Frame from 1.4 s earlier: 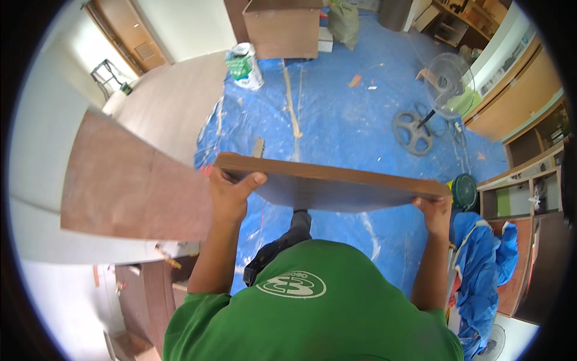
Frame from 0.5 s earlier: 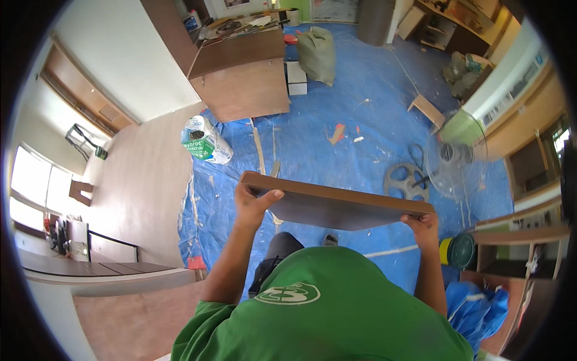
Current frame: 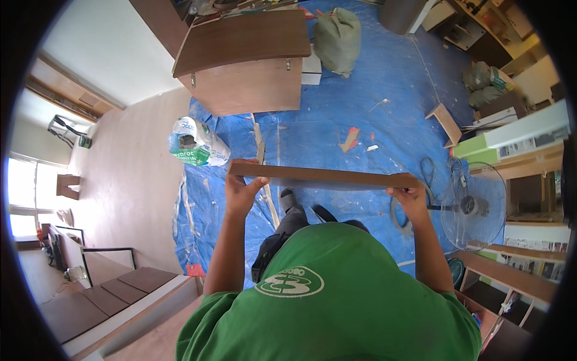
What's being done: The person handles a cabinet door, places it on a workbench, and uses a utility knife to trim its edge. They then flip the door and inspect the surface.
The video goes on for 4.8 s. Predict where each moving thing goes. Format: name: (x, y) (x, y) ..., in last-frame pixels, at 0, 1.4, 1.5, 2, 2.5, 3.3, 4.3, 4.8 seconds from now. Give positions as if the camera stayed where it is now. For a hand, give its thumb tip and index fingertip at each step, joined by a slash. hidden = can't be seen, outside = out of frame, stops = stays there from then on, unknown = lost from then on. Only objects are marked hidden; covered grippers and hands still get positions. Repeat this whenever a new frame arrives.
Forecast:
dark brown wooden cabinet door: (323, 178) (276, 95) (276, 94) (278, 100) (280, 104) stops
left hand: (268, 175)/(253, 165) (245, 86)/(237, 86) (246, 86)/(237, 85) (250, 93)/(242, 90) (249, 95)/(239, 93) (291, 155)/(293, 161) (219, 76)/(226, 81) (209, 70)/(214, 72)
right hand: (387, 188)/(391, 179) (309, 88)/(310, 87) (308, 88)/(311, 88) (311, 97)/(314, 97) (312, 98)/(313, 94) (371, 167)/(367, 184) (354, 59)/(349, 71) (325, 36)/(321, 50)

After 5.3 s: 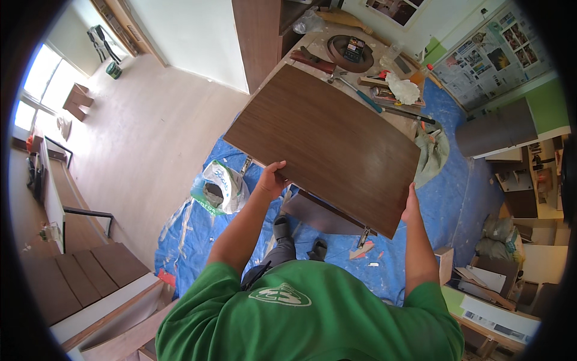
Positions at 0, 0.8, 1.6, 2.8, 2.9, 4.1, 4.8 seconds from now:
brown wooden cabinet door with metal hinges: (326, 147) (325, 156) (282, 252) outside outside outside outside
left hand: (282, 163)/(289, 159) (270, 165)/(273, 142) outside/(193, 354) outside outside outside outside
right hand: (413, 182)/(398, 186) (436, 195)/(420, 183) (487, 144)/(436, 95) outside outside outside outside

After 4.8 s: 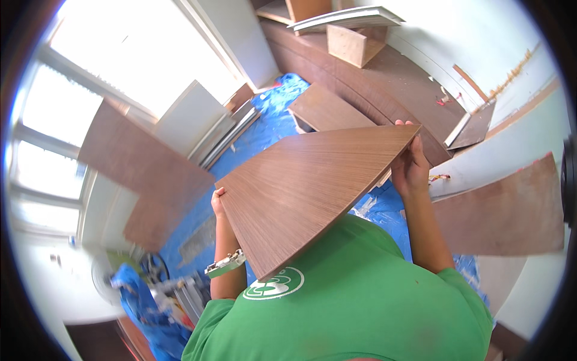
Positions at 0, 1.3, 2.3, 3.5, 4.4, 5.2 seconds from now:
brown wooden cabinet door with metal hinges: (302, 188) (321, 43) (336, 44) stops
left hand: (222, 188)/(234, 180) (289, 61)/(300, 72) (307, 69)/(315, 80) (308, 66)/(315, 79) (300, 65)/(297, 81) (298, 26)/(297, 31)
right hand: (420, 139)/(409, 124) (381, 47)/(401, 46) (374, 34)/(396, 37) (382, 31)/(404, 37) (366, 117)/(380, 117) (342, 128)/(347, 130)

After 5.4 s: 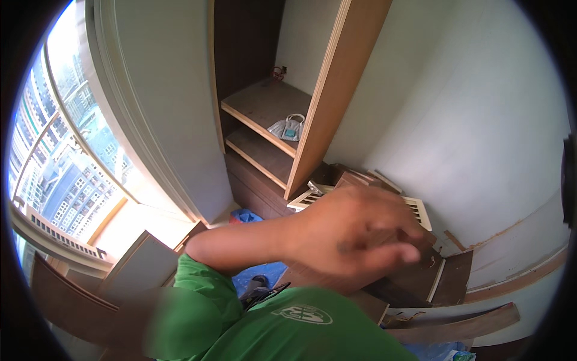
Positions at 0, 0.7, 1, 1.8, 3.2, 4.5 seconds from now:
left hand: (391, 259)/(398, 243) (308, 171)/(325, 191) (279, 196)/(283, 201) (200, 298)/(201, 294) (215, 295)/(215, 296) (361, 344)/(357, 342)
right hand: (338, 308)/(338, 306) (339, 317)/(339, 316) (329, 339)/(330, 339) (337, 338)/(338, 334) outside outside

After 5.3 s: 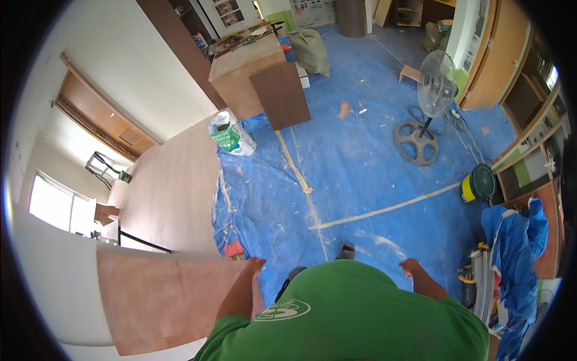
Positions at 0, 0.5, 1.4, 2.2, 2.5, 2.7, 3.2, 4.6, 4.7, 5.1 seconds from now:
dark brown wooden cabinet door: (281, 96) (281, 96) (281, 96) (281, 96) (279, 98) (280, 102) (276, 107) (279, 98) (277, 96) (267, 49)
left hand: (264, 264)/(265, 263) (260, 243)/(259, 249) (260, 180)/(259, 187) (230, 119)/(231, 124) (265, 159)/(265, 166) (274, 155)/(277, 163) (272, 147)/(275, 156) (275, 138)/(279, 146) (275, 138)/(278, 145) (254, 112)/(267, 113)
right hand: (398, 265)/(399, 270) (379, 196)/(381, 198) (341, 102)/(346, 105) (289, 72)/(291, 72) (286, 75)/(285, 72) (285, 77)/(284, 77) (284, 82)/(284, 84) (274, 79)/(274, 78) (273, 77)/(273, 76) (238, 21)/(239, 21)

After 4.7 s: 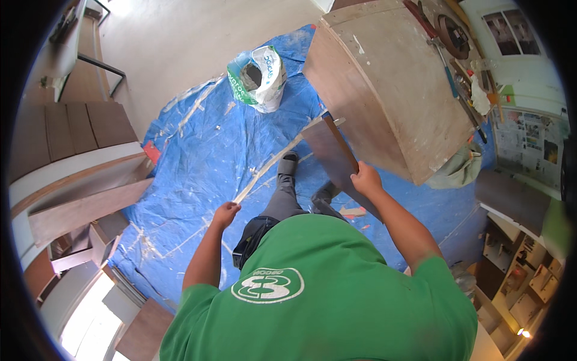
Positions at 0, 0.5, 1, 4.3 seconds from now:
dark brown wooden cabinet door: (337, 155) (421, 155) (464, 154) hidden
left hand: (239, 205)/(236, 207) (287, 137)/(299, 149) (295, 99)/(319, 102) unknown
right hand: (352, 176)/(358, 170) (476, 243)/(491, 204) unknown

